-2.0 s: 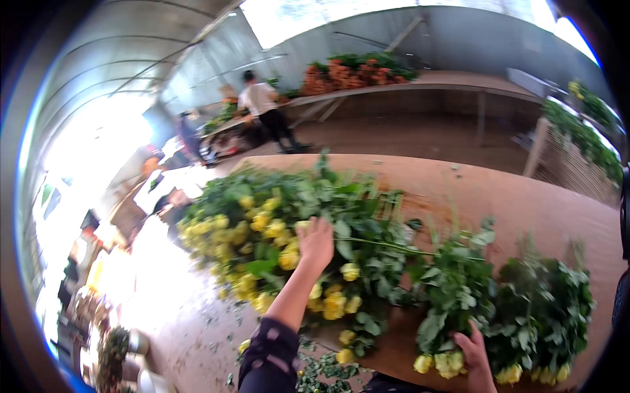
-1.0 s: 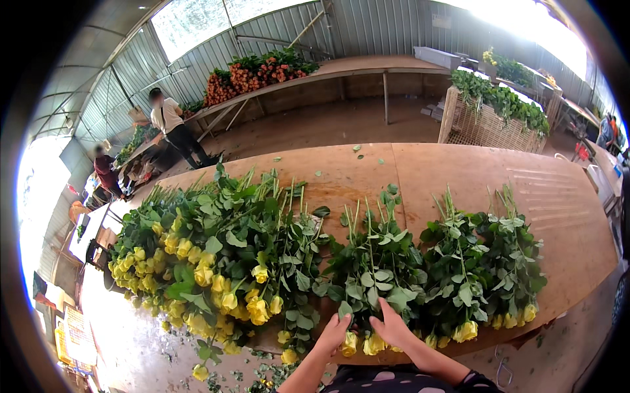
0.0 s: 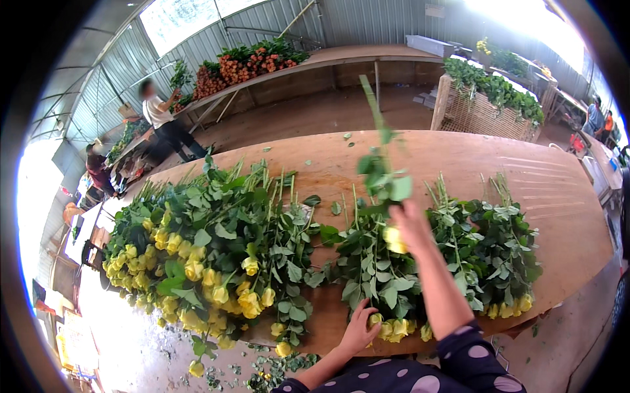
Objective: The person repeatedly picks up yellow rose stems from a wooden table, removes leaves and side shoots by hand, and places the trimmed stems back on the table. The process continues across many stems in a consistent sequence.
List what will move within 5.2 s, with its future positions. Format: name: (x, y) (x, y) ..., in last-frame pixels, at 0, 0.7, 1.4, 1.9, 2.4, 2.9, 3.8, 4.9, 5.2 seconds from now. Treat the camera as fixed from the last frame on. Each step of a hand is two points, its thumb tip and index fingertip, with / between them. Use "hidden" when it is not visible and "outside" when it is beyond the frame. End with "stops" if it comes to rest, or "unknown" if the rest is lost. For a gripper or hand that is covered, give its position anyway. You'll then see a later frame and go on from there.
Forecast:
yellow rose stem: (385, 177) (450, 255) (450, 255) (450, 255) (450, 255) (450, 255) (450, 255) hidden hidden
small bunch of yellow roses: (290, 275) (303, 278) (284, 273) (313, 276) (360, 239) (380, 262) (385, 256) stops
yellow rose stem: hidden hidden hidden hidden hidden (273, 248) (277, 263) (438, 224) (457, 252)
yellow roses with pinkish leaves: hidden hidden hidden hidden hidden hidden hidden (291, 264) (313, 267)
left hand: (381, 325)/(376, 309) (300, 318)/(302, 311) (251, 322)/(259, 309) (323, 335)/(314, 317) (323, 338)/(316, 323) (284, 304)/(274, 286) (272, 297)/(274, 291) (287, 305)/(287, 294) (295, 321)/(300, 308)
right hand: (397, 212)/(398, 207) (361, 304)/(353, 298) (308, 299)/(313, 297) (314, 308)/(321, 301) (381, 306)/(380, 293) (386, 304)/(389, 290) (346, 308)/(344, 296) (444, 289)/(451, 270) (466, 299)/(476, 279)

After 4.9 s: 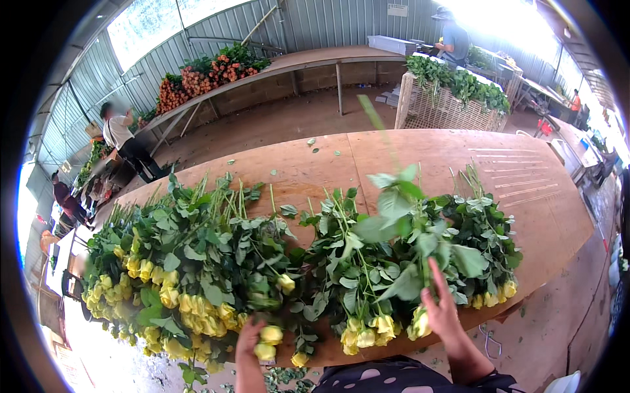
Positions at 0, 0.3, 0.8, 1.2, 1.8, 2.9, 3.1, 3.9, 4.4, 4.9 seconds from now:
yellow rose stem: (408, 226) (431, 250) (429, 248) (429, 248) (429, 248) (429, 248) (429, 248) (429, 248) hidden hidden
yellow roses with pinkish leaves: (264, 280) (286, 281) (303, 281) (348, 256) (357, 264) stops
yellow rose stem: hidden hidden hidden (253, 271) (265, 274) (281, 285) (282, 286) (285, 296) (431, 230) (437, 251)
left hand: (265, 324)/(263, 312) (276, 338)/(279, 324) (309, 319)/(311, 310) (261, 292)/(251, 282) (277, 313)/(285, 307) (276, 339)/(289, 338) (279, 338)/(287, 337) (282, 339)/(290, 336) (307, 354)/(296, 337) (302, 349)/(301, 334)
right hand: (423, 291)/(427, 270) (446, 295)/(453, 274) (312, 332)/(321, 301) (359, 309)/(365, 278) (340, 313)/(337, 291) (289, 331)/(292, 332) (293, 330)/(293, 327) (287, 330)/(285, 327) (434, 277)/(437, 277) (484, 285)/(486, 281)

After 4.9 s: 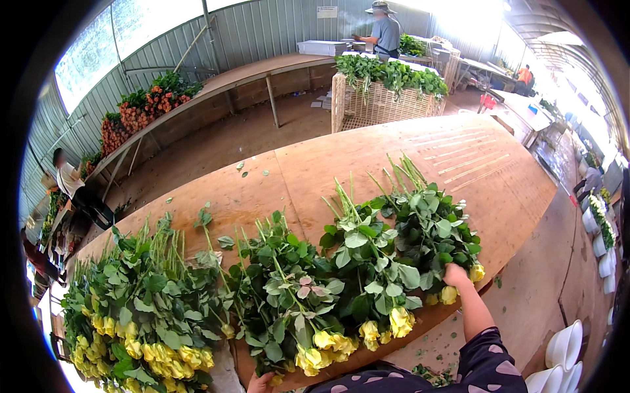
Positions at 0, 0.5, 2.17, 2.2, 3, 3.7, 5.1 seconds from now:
yellow rose stem: (438, 231) (445, 230) (480, 204) (475, 209) hidden hidden hidden
yellow rose stem: (256, 309) (253, 321) (260, 312) (258, 314) (279, 274) (297, 281) hidden
plastic wrapping sheet with string: (222, 359) (222, 359) (222, 359) (222, 359) (222, 359) (207, 318) (210, 316)
left hand: (271, 376)/(267, 361) (266, 378)/(263, 365) (284, 367)/(273, 354) (283, 366)/(271, 353) (254, 355)/(238, 343) (220, 348)/(214, 336) (239, 359)/(230, 346)
right hand: (444, 276)/(445, 271) (462, 263)/(465, 252) (496, 239)/(496, 227) (492, 243)/(492, 232) (291, 331)/(281, 306) (215, 303)/(215, 295) outside

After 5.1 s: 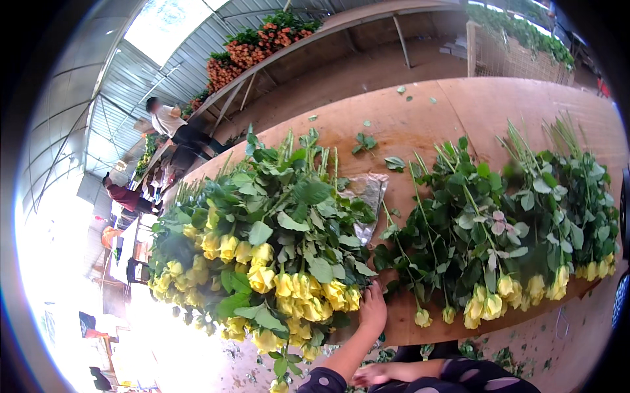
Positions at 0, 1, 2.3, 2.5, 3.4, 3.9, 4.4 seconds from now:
plastic wrapping sheet with string: (359, 246) (363, 266) stops
small bunch of yellow roses: (246, 211) (249, 185) (446, 235) (501, 181) (548, 208) stops
small bunch of yellow roses: hidden hidden (392, 242) (408, 244) (409, 264) (399, 260) (409, 253)
left hand: (378, 300)/(373, 283) (245, 232)/(233, 218) (426, 314)/(408, 293) (428, 314)/(414, 293) (400, 311)/(395, 298) (402, 303)/(396, 295) (404, 299)/(403, 294)
right hand: (357, 373)/(354, 377) (245, 226)/(249, 216) (452, 292)/(447, 288) (519, 260)/(513, 255) (470, 304)/(466, 292) (421, 303)/(418, 283) (426, 298)/(425, 280)

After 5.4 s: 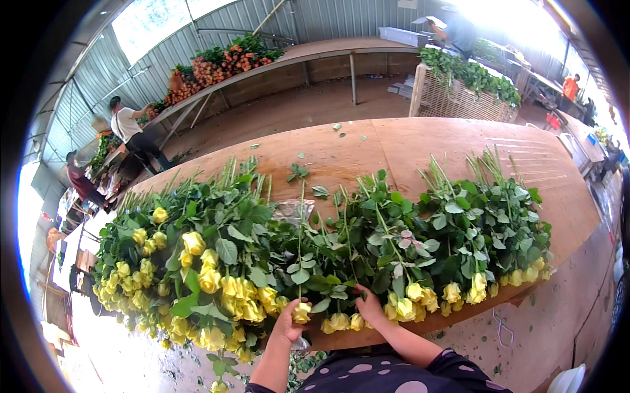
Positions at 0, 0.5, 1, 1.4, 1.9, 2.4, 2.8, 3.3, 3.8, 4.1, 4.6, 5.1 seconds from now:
yellow rose stem: (300, 260) (328, 265) (330, 268) (330, 268) hidden hidden hidden hidden hidden hidden hidden hidden
small bunch of yellow roses: (212, 211) (212, 211) (201, 234) (188, 217) (308, 245) (353, 260) (355, 265) (415, 221) (458, 232) stops
yellow rose stem: hidden hidden hidden hidden hidden hidden hidden (342, 258) (347, 260) (347, 258) (420, 210) (441, 240)
yellow rose stem: hidden hidden hidden hidden hidden hidden hidden hidden hidden (328, 264) (330, 259) (356, 256)
left hand: (295, 301)/(304, 302) (352, 322)/(340, 305) (211, 235)/(192, 231) (173, 238)/(168, 236) (326, 319)/(295, 299) (323, 299)/(316, 280) (355, 316)/(348, 304) (344, 313)/(347, 302) (374, 320)/(356, 305) (356, 317)/(347, 308) (364, 317)/(350, 308) (197, 260)/(197, 255)
right hand: (354, 300)/(354, 287) (345, 283)/(340, 273) (364, 294)/(361, 284) (361, 295)/(359, 288) (321, 290)/(315, 280) (365, 292)/(349, 294) (361, 303)/(357, 297) (437, 264)/(431, 240) (471, 270)/(473, 251) (457, 266)/(462, 247) (423, 260)/(425, 234) (366, 297)/(367, 277)

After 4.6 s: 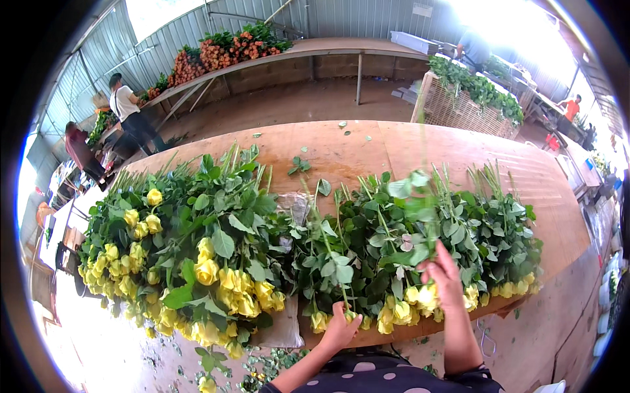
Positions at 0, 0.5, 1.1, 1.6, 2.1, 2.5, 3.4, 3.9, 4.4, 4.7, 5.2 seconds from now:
yellow rose stem: (425, 216) (443, 248) hidden hidden hidden hidden hidden hidden hidden hidden hidden
yellow rose stem: (333, 257) (358, 256) (336, 256) hidden hidden hidden hidden hidden hidden hidden hidden
small bunch of yellow roses: hidden (215, 217) (220, 210) (213, 211) (194, 218) (177, 203) (337, 260) (344, 261) (307, 263) stops
bunch of yellow roses: hidden hidden hidden hidden hidden hidden (236, 246) (236, 246) (236, 246) (245, 258) (204, 253)
left hand: (360, 318)/(346, 307) (193, 246)/(194, 241) (214, 259)/(215, 263) (195, 258)/(190, 242) (181, 262)/(177, 247) (185, 267)/(175, 243) (314, 313)/(308, 298) (343, 316)/(332, 299) (206, 298)/(190, 286) (215, 301)/(200, 283) (148, 287)/(146, 273)
right hand: (427, 266)/(430, 240) (364, 298)/(365, 278) (274, 268)/(265, 259) (339, 277)/(340, 261) (182, 244)/(194, 239) (180, 235)/(191, 221) (346, 302)/(352, 287) (363, 303)/(367, 294) (276, 278)/(268, 262) (266, 272)/(269, 244) (235, 277)/(234, 250)

